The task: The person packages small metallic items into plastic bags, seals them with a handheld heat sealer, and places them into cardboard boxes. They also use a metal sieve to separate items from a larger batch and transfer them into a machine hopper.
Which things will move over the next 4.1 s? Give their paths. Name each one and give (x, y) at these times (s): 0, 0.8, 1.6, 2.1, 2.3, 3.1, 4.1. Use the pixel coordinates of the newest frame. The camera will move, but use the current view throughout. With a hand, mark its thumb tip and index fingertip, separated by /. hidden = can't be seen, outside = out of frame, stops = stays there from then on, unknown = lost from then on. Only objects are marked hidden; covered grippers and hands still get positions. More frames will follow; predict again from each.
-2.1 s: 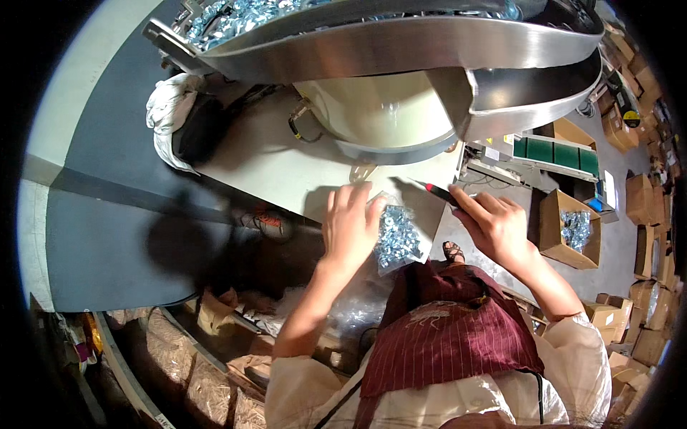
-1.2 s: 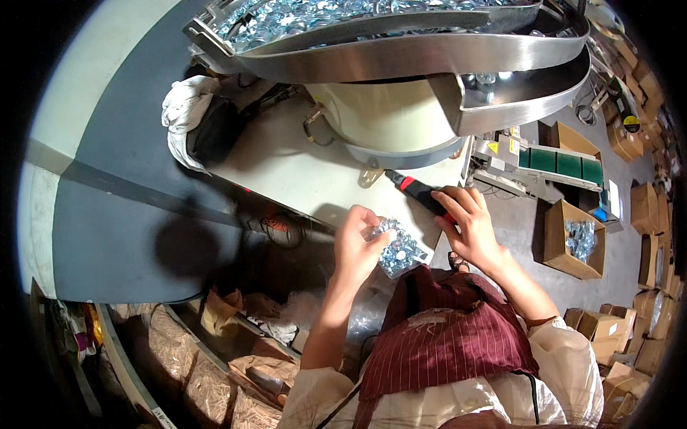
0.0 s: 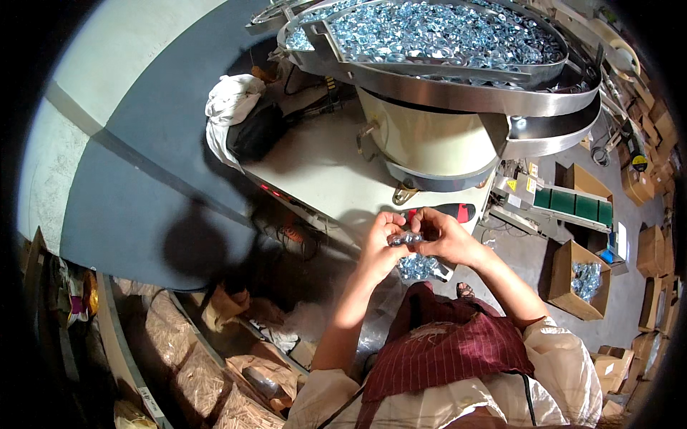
small clear bag of metal nuts: (414, 260) (415, 254) (418, 247) (419, 252) (419, 253) (418, 272) (377, 272)
red and black utility knife: (441, 212) (441, 212) (441, 212) (441, 212) (441, 212) (441, 212) (417, 213)
left hand: (412, 246)/(401, 219) (411, 240)/(396, 216) (410, 226)/(399, 206) (406, 233)/(402, 211) (408, 236)/(401, 210) (410, 261)/(400, 238) (368, 269)/(353, 251)
right hand: (416, 249)/(415, 230) (417, 238)/(421, 206) (427, 227)/(427, 207) (417, 233)/(416, 218) (419, 233)/(419, 220) (444, 240)/(443, 220) (441, 236)/(438, 213)

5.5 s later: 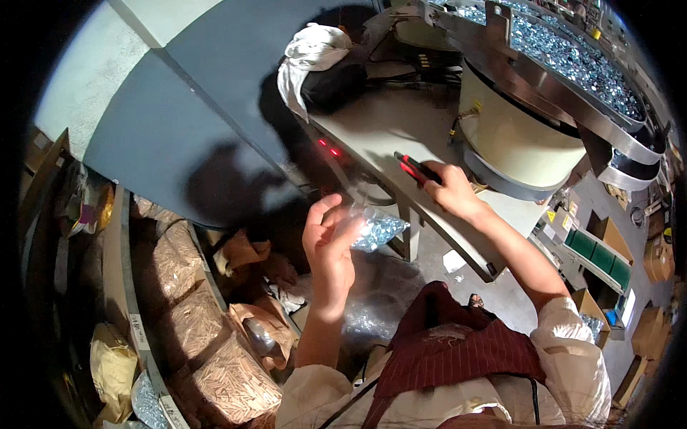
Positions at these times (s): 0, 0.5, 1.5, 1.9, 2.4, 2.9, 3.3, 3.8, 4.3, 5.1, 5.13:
small clear bag of metal nuts: (375, 230) (386, 205) (619, 282) (630, 340) (651, 320) (663, 311) (663, 324) hidden hidden hidden hidden
red and black utility knife: (421, 173) (410, 129) hidden hidden hidden hidden hidden hidden hidden hidden hidden
left hand: (356, 222)/(339, 197) (358, 182)/(355, 159) (629, 299)/(638, 273) (637, 340)/(641, 334) (662, 311)/(661, 313) unknown
right hand: (427, 181)/(427, 179) (434, 162)/(400, 185) (639, 314)/(641, 292) (654, 344)/(653, 339) unknown

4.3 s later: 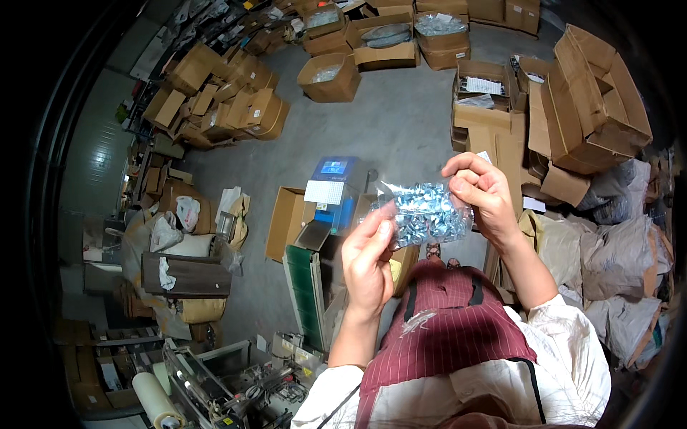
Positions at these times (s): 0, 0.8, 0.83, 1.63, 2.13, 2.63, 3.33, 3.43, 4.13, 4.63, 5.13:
small clear bag of metal nuts: (424, 213) (352, 115) (349, 113) (352, 56) (323, 121) (327, 184) (334, 222) (334, 222) (334, 222) (361, 223) (359, 205)
left hand: (384, 225)/(393, 202) (325, 111)/(322, 104) (323, 109)/(321, 103) (356, 69)/(348, 68) (328, 114)/(315, 123) (332, 180)/(330, 189) (364, 228)/(360, 228) (363, 233)/(359, 232) (360, 235)/(359, 233) (359, 232)/(361, 230) (368, 211)/(365, 212)
right hand: (455, 181)/(447, 172) (357, 82)/(353, 76) (354, 80)/(350, 73) (325, 35)/(324, 35) (319, 112)/(317, 115) (310, 179)/(309, 182) (304, 224)/(306, 227) (298, 220)/(300, 224) (308, 219)/(313, 220) (307, 214)/(313, 214) (312, 189)/(312, 193)

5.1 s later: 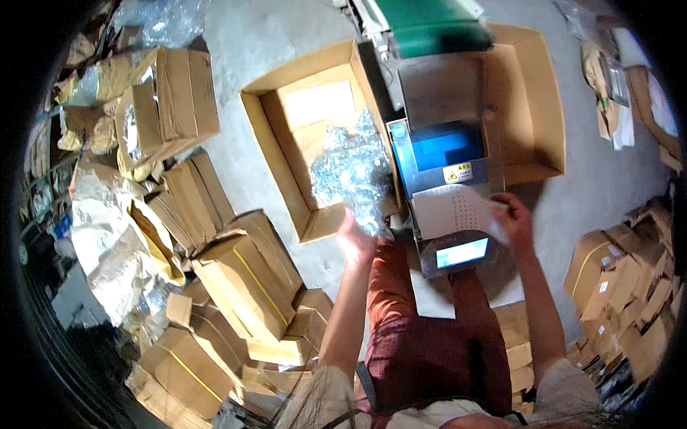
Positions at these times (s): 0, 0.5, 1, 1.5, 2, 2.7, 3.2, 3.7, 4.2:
small clear bag of metal nuts: (367, 214) (390, 279) (420, 276) (434, 287) (448, 300) (433, 307) (429, 314) (466, 425) outside
white sheet of small stickers: (455, 211) (379, 206) (379, 206) (369, 154) (477, 202) (461, 204) stops
left hand: (348, 208)/(359, 199) (367, 257)/(391, 248) (376, 227)/(371, 221) (347, 188)/(345, 170) (468, 239)/(469, 202) (355, 166)/(356, 158) (316, 193)/(326, 182) (447, 415)/(461, 404) outside
right hand: (495, 212)/(494, 197) (413, 285)/(421, 257) (436, 282)/(436, 275) (455, 298)/(450, 297) (468, 314)/(463, 309) (454, 317)/(449, 313) (448, 330)/(443, 325) (472, 425)/(477, 420) outside

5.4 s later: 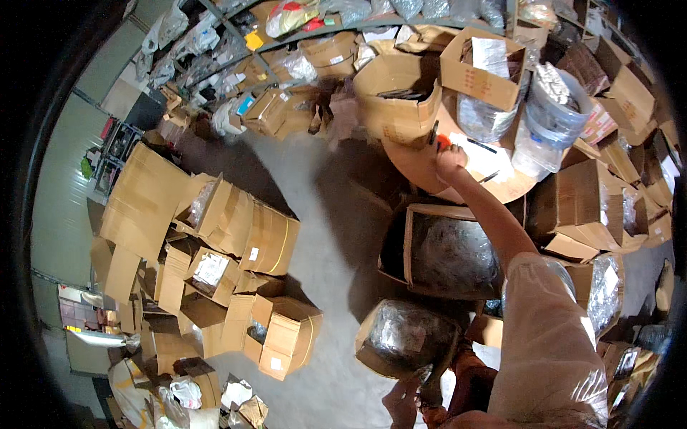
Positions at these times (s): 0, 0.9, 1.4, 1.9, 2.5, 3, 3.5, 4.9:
small clear bag of metal nuts: (425, 388) outside outside outside outside outside outside outside
orange and blue tape dispenser: (442, 144) outside outside outside outside outside outside outside
left hand: (421, 375)/(419, 368) outside outside outside outside outside outside outside
right hand: (448, 156)/(452, 153) outside/(463, 418) outside outside outside outside outside outside

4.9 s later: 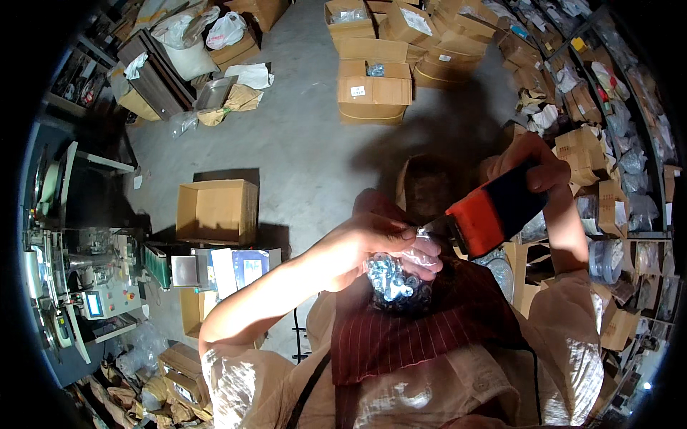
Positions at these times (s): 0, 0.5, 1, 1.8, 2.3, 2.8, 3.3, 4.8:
small clear bag of metal nuts: (399, 279) (401, 280) (393, 272) (392, 263) (392, 259) (387, 252) (387, 255) (467, 254)
orange and blue tape dispenser: (494, 211) (493, 223) (474, 222) (470, 212) (467, 209) (470, 205) (470, 203) (484, 187)
left hand: (411, 238)/(432, 251) (412, 240)/(433, 251) (402, 220)/(427, 248) (401, 209)/(423, 241) (400, 210)/(420, 230) (397, 207)/(419, 223) (406, 230)/(417, 229) (471, 244)/(474, 243)
right hand: (535, 183)/(506, 174) (529, 195)/(500, 181) (505, 194)/(484, 190) (501, 184)/(479, 176) (497, 183)/(476, 175) (499, 180)/(479, 173) (499, 179)/(481, 170) (486, 190)/(498, 196)

